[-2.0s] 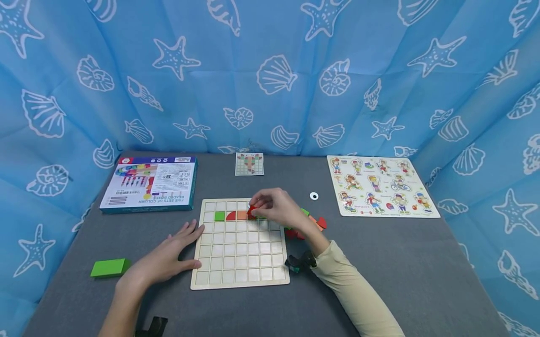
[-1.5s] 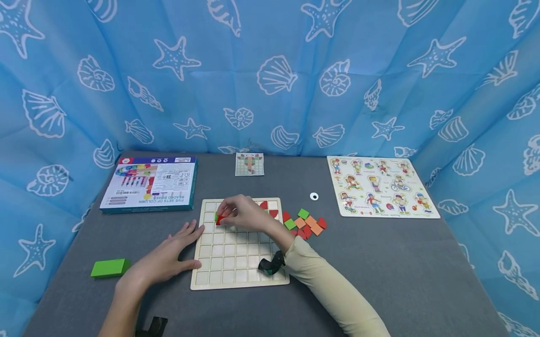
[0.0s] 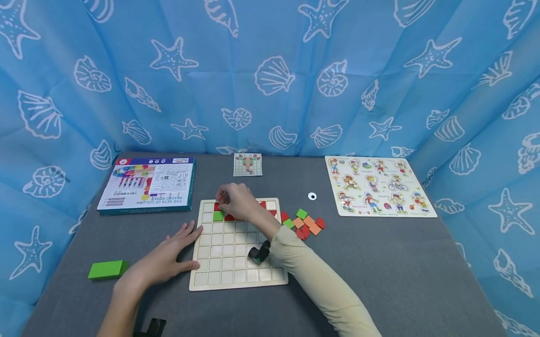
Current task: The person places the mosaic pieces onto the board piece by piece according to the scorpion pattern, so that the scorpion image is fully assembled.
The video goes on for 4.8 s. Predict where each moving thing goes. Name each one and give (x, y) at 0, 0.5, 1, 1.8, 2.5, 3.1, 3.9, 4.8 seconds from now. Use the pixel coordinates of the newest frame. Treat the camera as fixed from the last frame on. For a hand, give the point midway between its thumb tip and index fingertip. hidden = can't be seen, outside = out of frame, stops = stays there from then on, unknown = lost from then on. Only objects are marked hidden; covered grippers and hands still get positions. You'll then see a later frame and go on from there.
red quarter-circle tile: (284, 217) (284, 217) (284, 217) (285, 213) (249, 218) (213, 215) (207, 214) (207, 216)
right hand: (223, 204) (242, 207) (284, 212) (290, 213) (256, 217) (218, 212) (207, 218) (210, 218)

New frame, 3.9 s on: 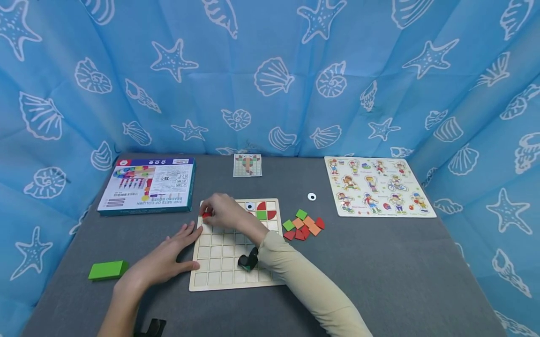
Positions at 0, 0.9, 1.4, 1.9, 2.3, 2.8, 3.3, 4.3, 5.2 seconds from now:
green square tile: (289, 226) (289, 226) (289, 226) (289, 226) (288, 224) (290, 224) (265, 225) (229, 227) (228, 227)
right hand: (207, 218) (210, 218) (228, 218) (276, 218) (292, 225) (292, 226) (273, 224) (235, 228) (285, 218)

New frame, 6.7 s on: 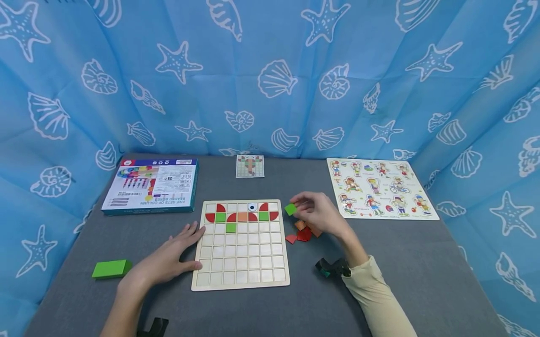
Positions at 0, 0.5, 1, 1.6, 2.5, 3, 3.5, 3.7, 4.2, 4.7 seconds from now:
green square tile: (290, 209) (258, 226) (253, 226) stops
round white eye piece: (314, 197) (314, 197) (314, 197) (314, 197) (313, 199) (296, 200) (259, 204) (246, 206) (232, 207) (232, 208)
right hand: (297, 210) (266, 228) (260, 228) (291, 213) (318, 199) (300, 201) (263, 202) (251, 204) (236, 206) (235, 207)

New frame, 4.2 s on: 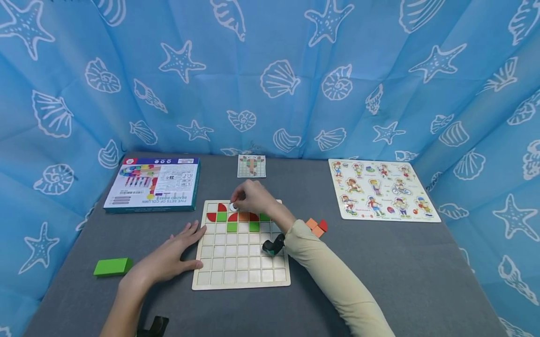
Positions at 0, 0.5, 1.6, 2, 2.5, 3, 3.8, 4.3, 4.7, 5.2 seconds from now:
red quarter-circle tile: (323, 226) (323, 226) (323, 226) (323, 225) (322, 223) (327, 225) (276, 229) (256, 236) stops
right hand: (237, 205) (236, 207) (262, 207) (292, 216) (324, 224) (329, 228) (281, 230) (260, 238) (258, 238) (278, 229)

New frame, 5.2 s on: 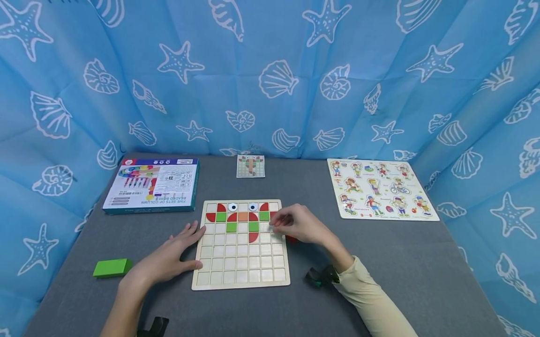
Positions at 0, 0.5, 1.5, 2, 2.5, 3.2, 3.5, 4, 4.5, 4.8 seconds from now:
red quarter-circle tile: (291, 240) (292, 238) (261, 230) (232, 235) stops
right hand: (278, 229) (296, 239) (265, 232) (235, 235) (230, 239) (251, 237) (271, 231) (308, 222) (316, 223) (317, 222)

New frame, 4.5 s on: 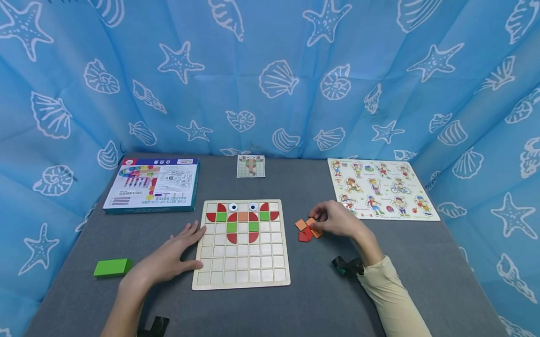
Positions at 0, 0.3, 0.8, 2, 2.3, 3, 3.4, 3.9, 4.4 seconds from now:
orange square tile: (311, 222) (312, 221) (311, 219) (245, 226) stops
orange square tile: (301, 225) (301, 225) (301, 225) (301, 225) (301, 225) (301, 225) (301, 224) (300, 218) (282, 225)
right hand: (316, 223) (317, 222) (316, 219) (250, 229) (252, 226) (294, 220) (305, 224) (303, 220) (287, 226)

